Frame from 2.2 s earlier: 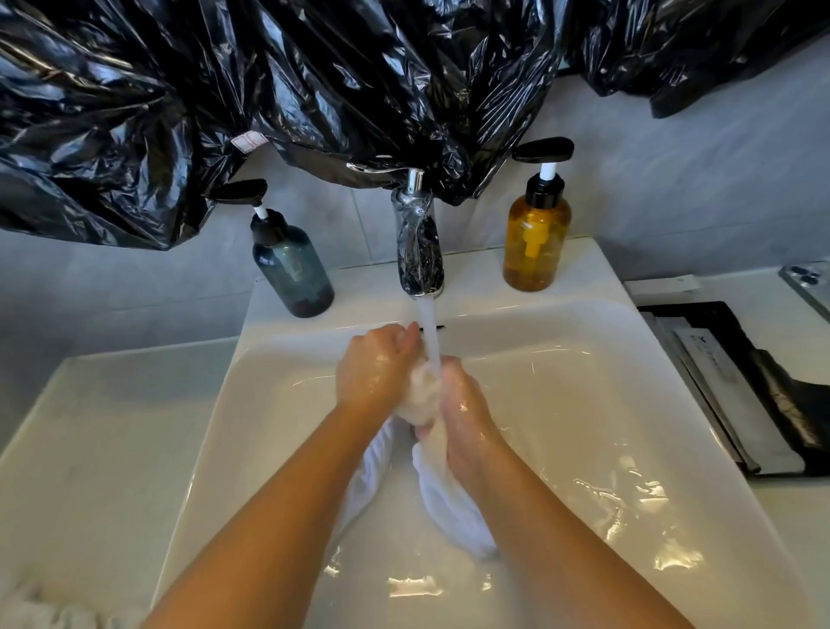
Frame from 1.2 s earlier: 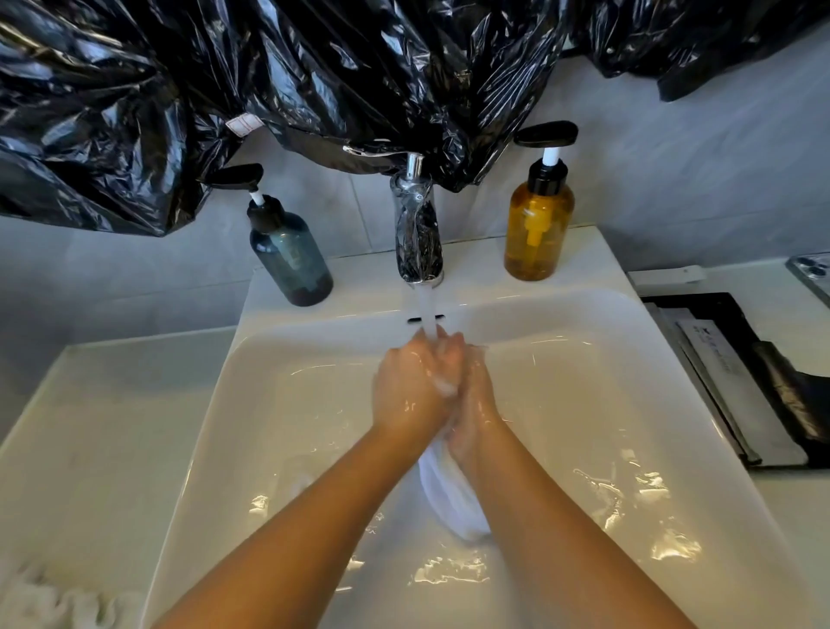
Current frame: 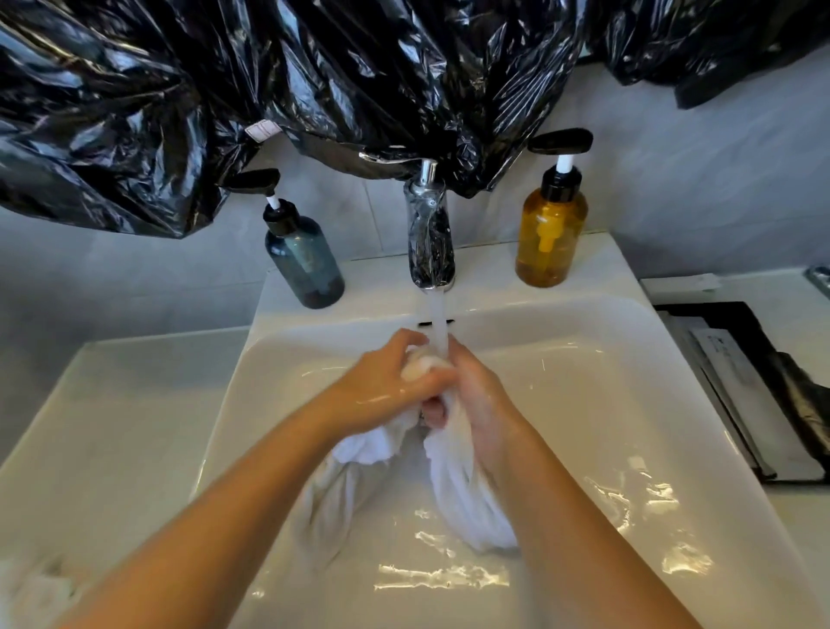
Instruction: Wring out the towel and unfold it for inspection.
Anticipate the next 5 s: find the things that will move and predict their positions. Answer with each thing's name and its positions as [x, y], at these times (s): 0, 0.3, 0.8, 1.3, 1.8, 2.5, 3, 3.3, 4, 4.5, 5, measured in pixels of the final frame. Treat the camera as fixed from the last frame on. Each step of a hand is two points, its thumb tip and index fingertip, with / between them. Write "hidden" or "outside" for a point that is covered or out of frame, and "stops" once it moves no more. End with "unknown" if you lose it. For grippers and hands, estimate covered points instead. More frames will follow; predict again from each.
white towel with orange print: [441, 421] [420, 383] [433, 436] [437, 423] [441, 463] [442, 466] [429, 426] [429, 450] [434, 466] [435, 435] [400, 398]
left hand: [460, 369]/[431, 352] [416, 315]/[410, 337] [425, 336]/[430, 361] [408, 333]/[413, 361] [449, 349]/[442, 368] [458, 350]/[449, 374] [415, 324]/[419, 349] [428, 340]/[433, 364] [454, 333]/[446, 369] [414, 329]/[422, 353] [368, 356]/[350, 389]
right hand: [436, 333]/[412, 370] [425, 354]/[409, 379] [437, 344]/[411, 357] [455, 339]/[429, 359] [454, 342]/[431, 361] [453, 352]/[432, 369] [433, 355]/[424, 369] [442, 357]/[426, 375] [438, 348]/[426, 357] [438, 346]/[423, 360] [422, 338]/[416, 367]

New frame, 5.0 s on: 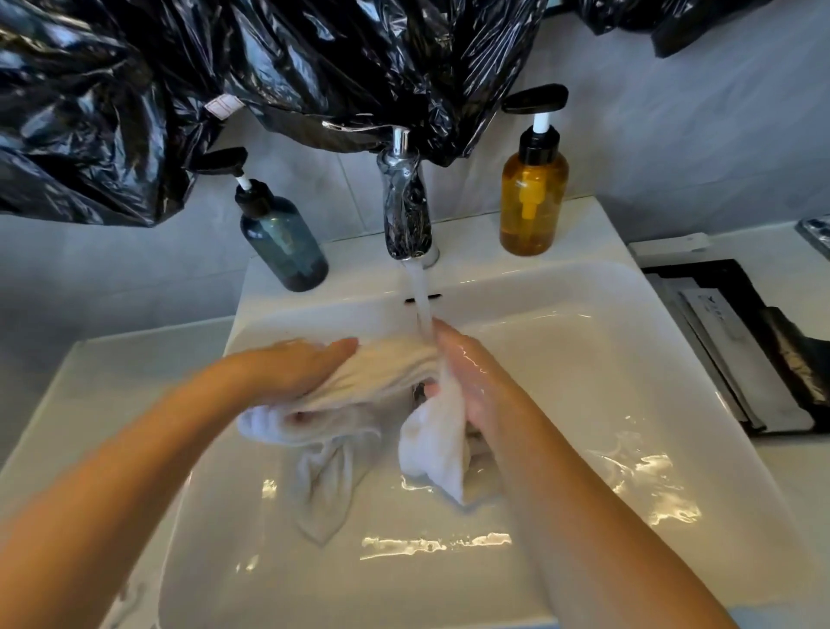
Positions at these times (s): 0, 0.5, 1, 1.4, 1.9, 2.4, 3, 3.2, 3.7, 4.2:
white towel with orange print: [389, 376] [428, 399] [445, 379] [439, 394] [441, 432] [405, 377] [444, 423] [427, 396] [448, 408] [372, 360]
left hand: [354, 337]/[339, 370] [398, 297]/[400, 345] [440, 317]/[437, 328] [432, 313]/[430, 343] [456, 323]/[450, 355] [424, 347]/[422, 348] [444, 310]/[443, 346] [405, 306]/[409, 334] [451, 314]/[443, 351] [358, 281]/[356, 307]
right hand: [407, 314]/[404, 345] [423, 314]/[403, 343] [456, 306]/[423, 327] [453, 306]/[425, 330] [458, 319]/[423, 337] [429, 341]/[431, 324] [444, 311]/[413, 334] [431, 321]/[406, 348] [465, 320]/[428, 336] [396, 403]/[412, 378]

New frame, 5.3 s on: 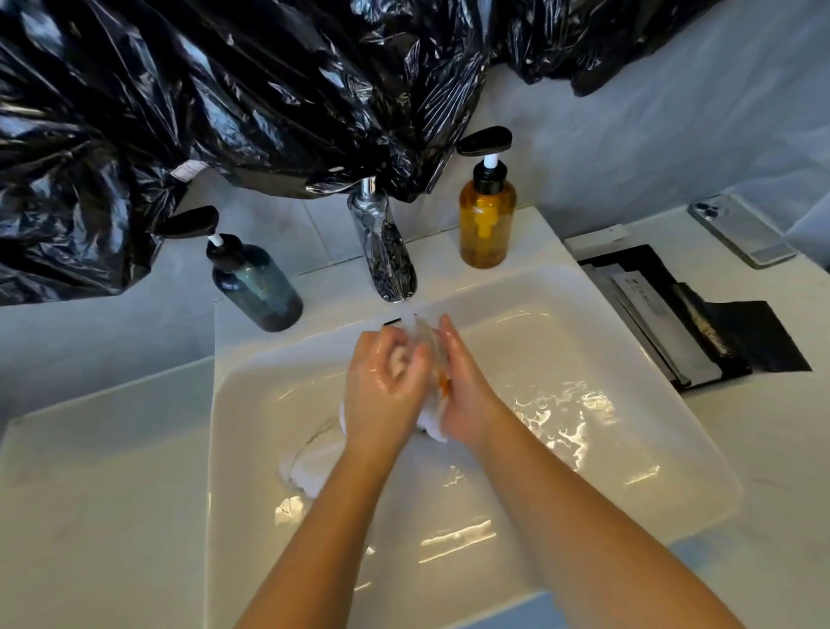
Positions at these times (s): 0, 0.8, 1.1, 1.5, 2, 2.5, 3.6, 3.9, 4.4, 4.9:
white towel with orange print: [425, 383] [435, 379] [430, 389] [430, 397] [443, 376] [407, 390] [374, 160] [381, 329] [478, 290] [473, 238]
left hand: [417, 344]/[412, 355] [413, 327]/[412, 343] [397, 325]/[400, 340] [394, 338]/[405, 342] [419, 322]/[397, 332] [405, 397]/[393, 390] [330, 195]/[306, 98] unknown
right hand: [425, 318]/[392, 344] [433, 334]/[410, 355] [430, 348]/[412, 363] [419, 349]/[401, 375] [448, 328]/[434, 349] [426, 428]/[413, 379] [459, 224]/[432, 143] [323, 27]/outside unknown

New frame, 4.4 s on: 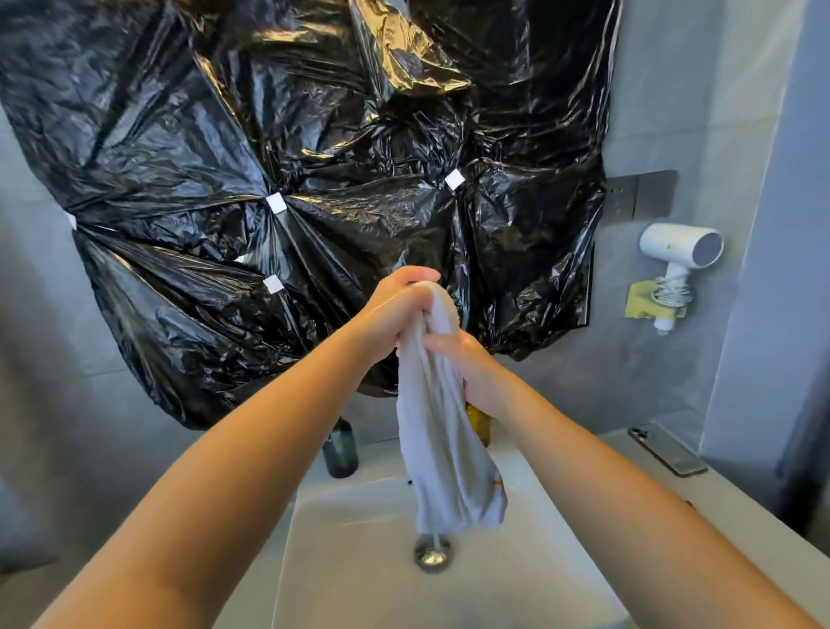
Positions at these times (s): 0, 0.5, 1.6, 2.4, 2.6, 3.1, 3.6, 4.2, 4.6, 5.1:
white towel with orange print: [438, 409] [443, 404] [437, 519] [431, 520] [427, 529] [435, 514] [443, 509] [430, 511] stops
left hand: [428, 304]/[440, 282] [435, 296]/[429, 273] [424, 492]/[422, 497] [428, 476]/[429, 477] [424, 481]/[427, 478] [422, 472]/[427, 471] [447, 472]/[442, 469] [438, 467]/[411, 465] [411, 493]/[421, 499] [422, 510]/[418, 501]
right hand: [416, 339]/[408, 323] [423, 449]/[426, 424] [442, 525]/[433, 516] [416, 522]/[430, 550] [416, 522]/[418, 523] [428, 521]/[425, 523] [433, 514]/[431, 525] [407, 521]/[422, 521] [433, 479]/[422, 497] [425, 475]/[427, 484]

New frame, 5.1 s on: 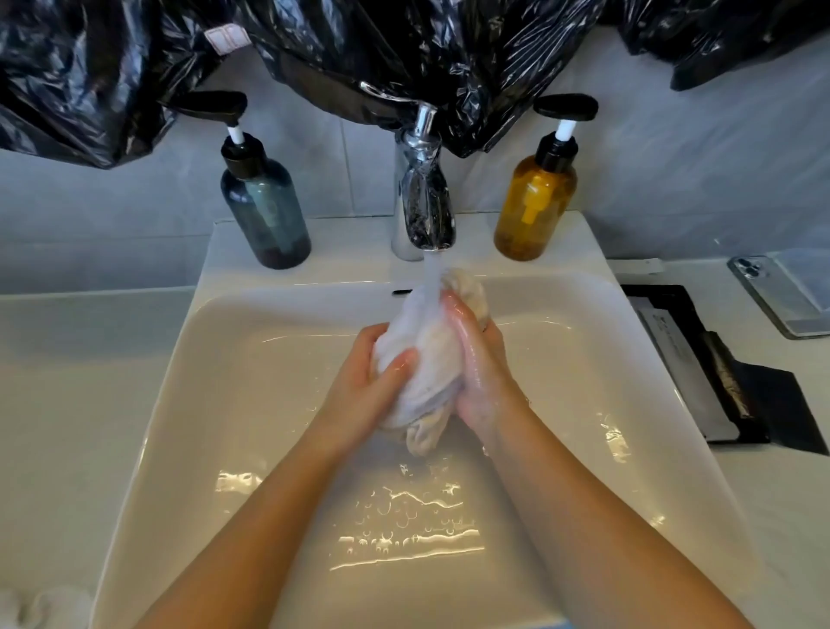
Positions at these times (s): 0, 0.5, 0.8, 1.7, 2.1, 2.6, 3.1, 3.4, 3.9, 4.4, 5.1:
white towel with orange print: [425, 357] [432, 342] [427, 344] [445, 336] [417, 335] [423, 339] [432, 334] [446, 336] [437, 338] [433, 340] [430, 347]
left hand: [415, 360]/[407, 331] [456, 393]/[413, 332] [458, 394]/[402, 325] [468, 411]/[410, 300] [411, 390]/[380, 311] [434, 393]/[399, 328] [446, 397]/[418, 301] [430, 407]/[434, 374] [430, 397]/[421, 333] [435, 415]/[445, 361] [432, 422]/[433, 365]
right hand: [428, 295]/[425, 303] [436, 303]/[434, 301] [446, 293]/[426, 298] [496, 281]/[441, 291] [460, 282]/[411, 296] [454, 281]/[420, 289] [461, 302]/[426, 293] [486, 289]/[441, 280] [445, 292]/[434, 290] [450, 292]/[414, 282] [427, 302]/[425, 298]

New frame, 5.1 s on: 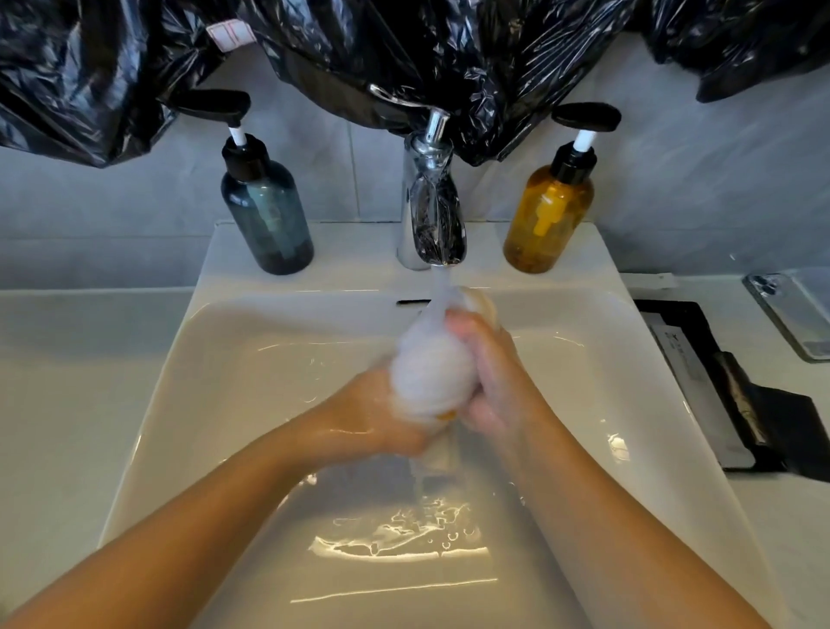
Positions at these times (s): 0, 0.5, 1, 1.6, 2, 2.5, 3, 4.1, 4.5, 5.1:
white towel with orange print: [434, 363] [437, 347] [413, 360] [411, 378] [403, 371] [404, 365] [400, 348] [426, 357] stops
left hand: [434, 444]/[436, 382] [388, 312]/[442, 351] [361, 333]/[372, 346] [382, 358]/[422, 365] [364, 350]/[401, 357] [359, 347]/[393, 359] [363, 335]/[385, 350] [409, 385]/[404, 357] stops
right hand: [433, 317]/[431, 310] [461, 296]/[449, 293] [454, 298]/[420, 312] [421, 346]/[416, 322] [428, 329]/[424, 314] [424, 320]/[440, 302] [436, 293]/[434, 286] [417, 314]/[445, 292] [426, 314]/[450, 293] [425, 310]/[447, 279]

